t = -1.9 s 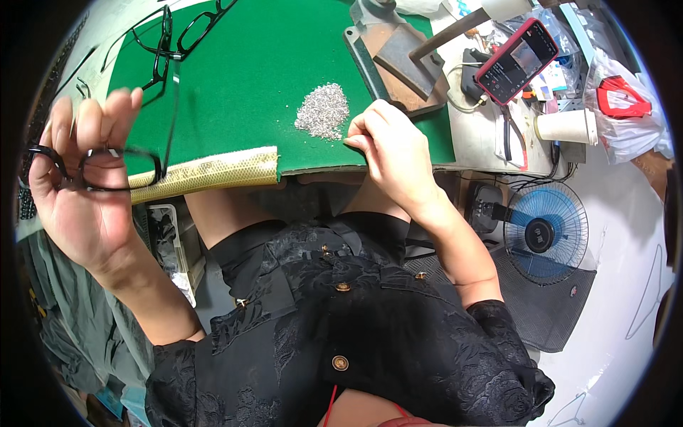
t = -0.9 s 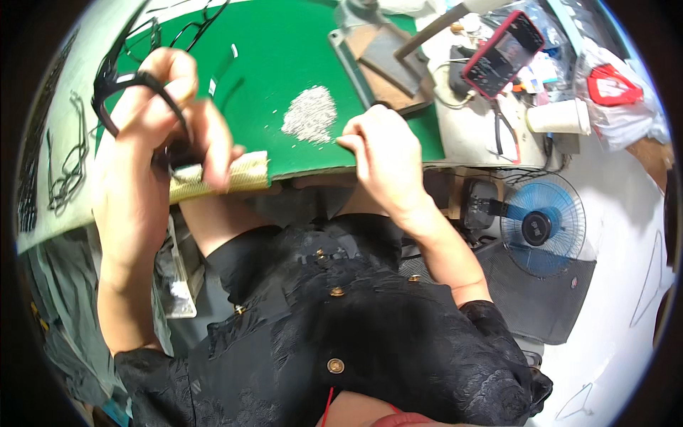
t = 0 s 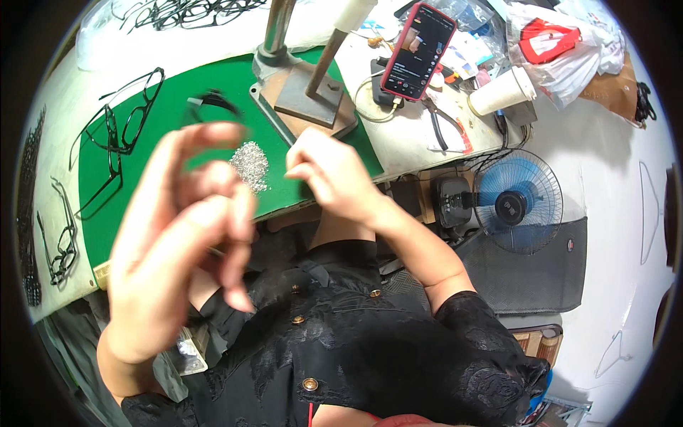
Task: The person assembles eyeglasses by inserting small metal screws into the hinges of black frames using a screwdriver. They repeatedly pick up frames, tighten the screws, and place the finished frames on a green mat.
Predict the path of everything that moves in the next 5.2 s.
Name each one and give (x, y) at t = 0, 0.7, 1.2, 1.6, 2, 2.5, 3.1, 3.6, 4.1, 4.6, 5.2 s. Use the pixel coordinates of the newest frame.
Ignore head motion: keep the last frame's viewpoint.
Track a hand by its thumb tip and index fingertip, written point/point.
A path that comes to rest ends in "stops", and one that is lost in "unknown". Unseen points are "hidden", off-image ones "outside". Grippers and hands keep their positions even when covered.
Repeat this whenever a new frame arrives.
black eyeglass frame: (213, 181) (345, 213) (348, 213) (349, 217) (331, 227) (200, 221) (202, 208) (237, 207) (334, 207) (344, 204) (341, 209)
left hand: (220, 195)/(233, 134) (346, 244)/(355, 200) (344, 244)/(350, 200) (349, 251)/(359, 205) (340, 240)/(352, 194) (212, 189)/(230, 131) (213, 185)/(230, 130) (257, 188)/(268, 132) (353, 214)/(359, 171) (352, 224)/(359, 180) (351, 227)/(360, 184)
right hand: (292, 172)/(300, 167) (351, 157)/(359, 153) (351, 158)/(360, 150) (355, 163)/(363, 155) (358, 146)/(356, 140) (322, 167)/(321, 163) (270, 197)/(277, 188) (272, 198)/(278, 189) (371, 128)/(361, 133) (362, 135)/(356, 130) (365, 133)/(357, 132)

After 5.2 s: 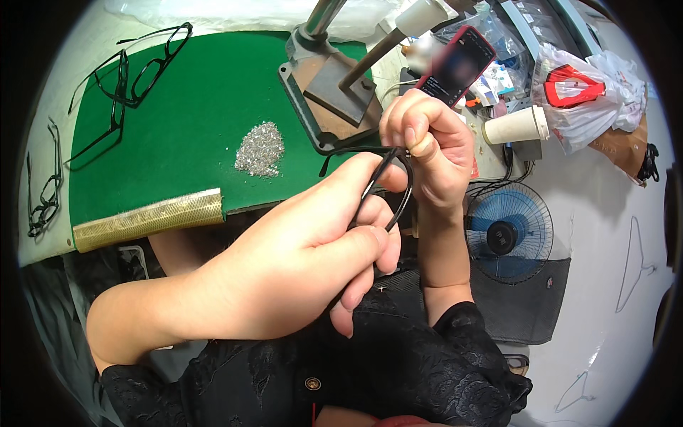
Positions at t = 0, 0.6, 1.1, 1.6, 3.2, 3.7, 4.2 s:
black eyeglass frame: (376, 213) (353, 62) (387, 47) (405, 54) (442, 74) (435, 51) (406, 60)
left hand: (390, 234)/(397, 191) (400, 28)/(398, 17) (429, 21)/(423, 9) (447, 30)/(427, 11) (459, 43)/(457, 43) (458, 53)/(444, 51) (435, 34)/(425, 27)
right hand: (417, 142)/(403, 139) (373, 137)/(373, 140) (367, 141)/(362, 144) (368, 143)/(362, 146) unknown

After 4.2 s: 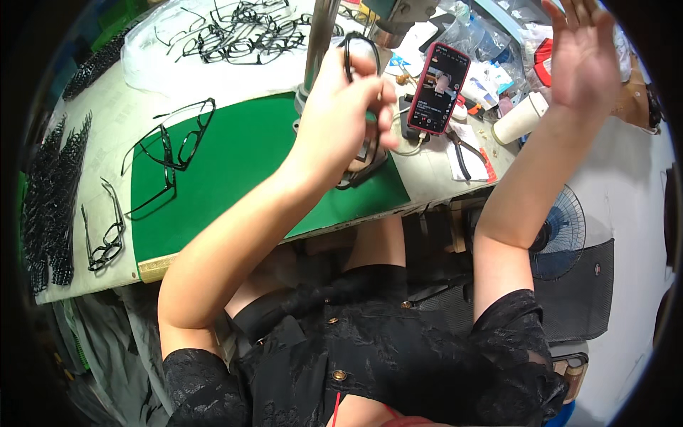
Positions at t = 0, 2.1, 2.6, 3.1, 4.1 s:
black eyeglass frame: (365, 107) (404, 115) (385, 94) (308, 87) (135, 208)
left hand: (379, 78)/(373, 74) (405, 80)/(405, 79) (405, 86)/(395, 90) (314, 96)/(331, 51) (106, 214)/(111, 195)

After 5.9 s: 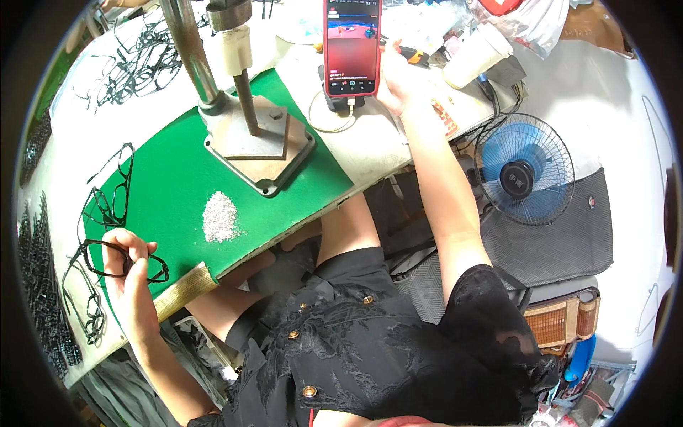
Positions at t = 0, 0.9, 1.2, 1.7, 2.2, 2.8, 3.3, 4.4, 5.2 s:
black eyeglass frame: (124, 262) (134, 221) (134, 224) (155, 252) (158, 251) (159, 253) (147, 266) (138, 251) (134, 391)
left hand: (143, 253)/(133, 233) (157, 236)/(152, 211) (159, 243)/(144, 215) (170, 244)/(158, 213) (174, 244)/(162, 208) (175, 247)/(164, 211) (159, 253)/(145, 210) (132, 206)/(143, 162) (134, 404)/(129, 403)
right hand: (390, 41)/(366, 41) (276, 243)/(255, 221) (274, 227)/(257, 211) (283, 219)/(269, 216) (269, 223)/(269, 215) (268, 219)/(270, 215) (267, 216)/(270, 212) (261, 211)/(267, 207) (286, 193)/(295, 193)

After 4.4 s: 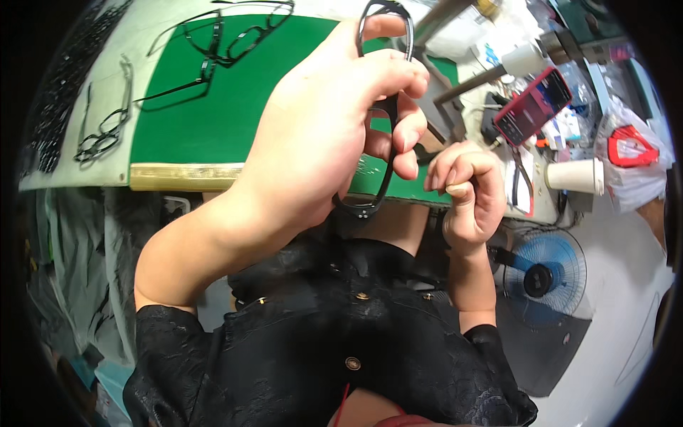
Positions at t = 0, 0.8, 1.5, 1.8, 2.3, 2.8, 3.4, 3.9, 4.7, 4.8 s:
black eyeglass frame: (386, 107) (88, 248) (88, 213) (91, 137) (129, 70) stops
black eyeglass frame: (212, 49) (212, 49) (212, 49) (212, 49) (238, 24) outside (412, 107) (356, 151) (429, 231) (430, 233)
left hand: (420, 64)/(418, 40) (81, 262)/(76, 258) (87, 227)/(84, 217) (104, 138)/(98, 122) (248, 43)/(226, 30) outside (385, 85)/(406, 64) (379, 177)/(366, 95) (433, 250)/(446, 203) (430, 252)/(444, 207)
right hand: (450, 176)/(448, 176) (422, 168)/(424, 173) (419, 169)/(419, 173) (416, 168)/(416, 174) (409, 171)/(410, 175) (396, 170)/(402, 169) (480, 95)/(451, 104) (429, 131)/(421, 131) (465, 186)/(466, 181) (463, 185)/(464, 182)

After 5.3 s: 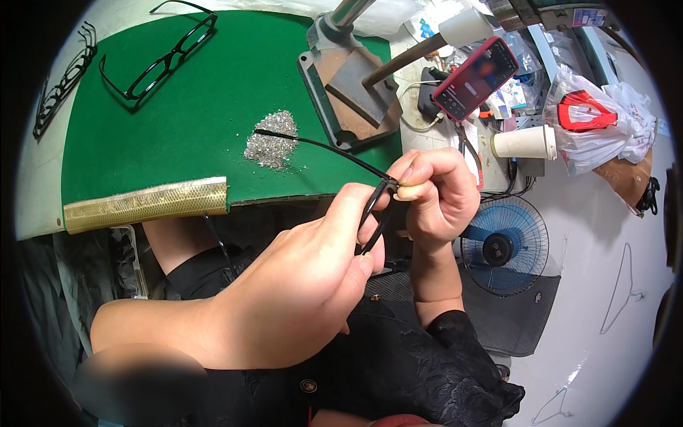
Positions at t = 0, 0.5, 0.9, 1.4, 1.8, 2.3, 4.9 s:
black eyeglass frame: (368, 237) (369, 243) (371, 241) (375, 238) (376, 235) (378, 215) (506, 99)
left hand: (369, 261)/(381, 208) (388, 264)/(396, 214) (383, 263)/(396, 208) (375, 256)/(385, 197) (381, 255)/(390, 191) (403, 210)/(401, 158) (427, 88)/(433, 59)
right hand: (399, 178)/(405, 173) (417, 191)/(415, 181) (416, 193)/(414, 175) (402, 182)/(411, 175) (411, 178)/(415, 172) (424, 152)/(434, 137) (605, 73)/(584, 51)

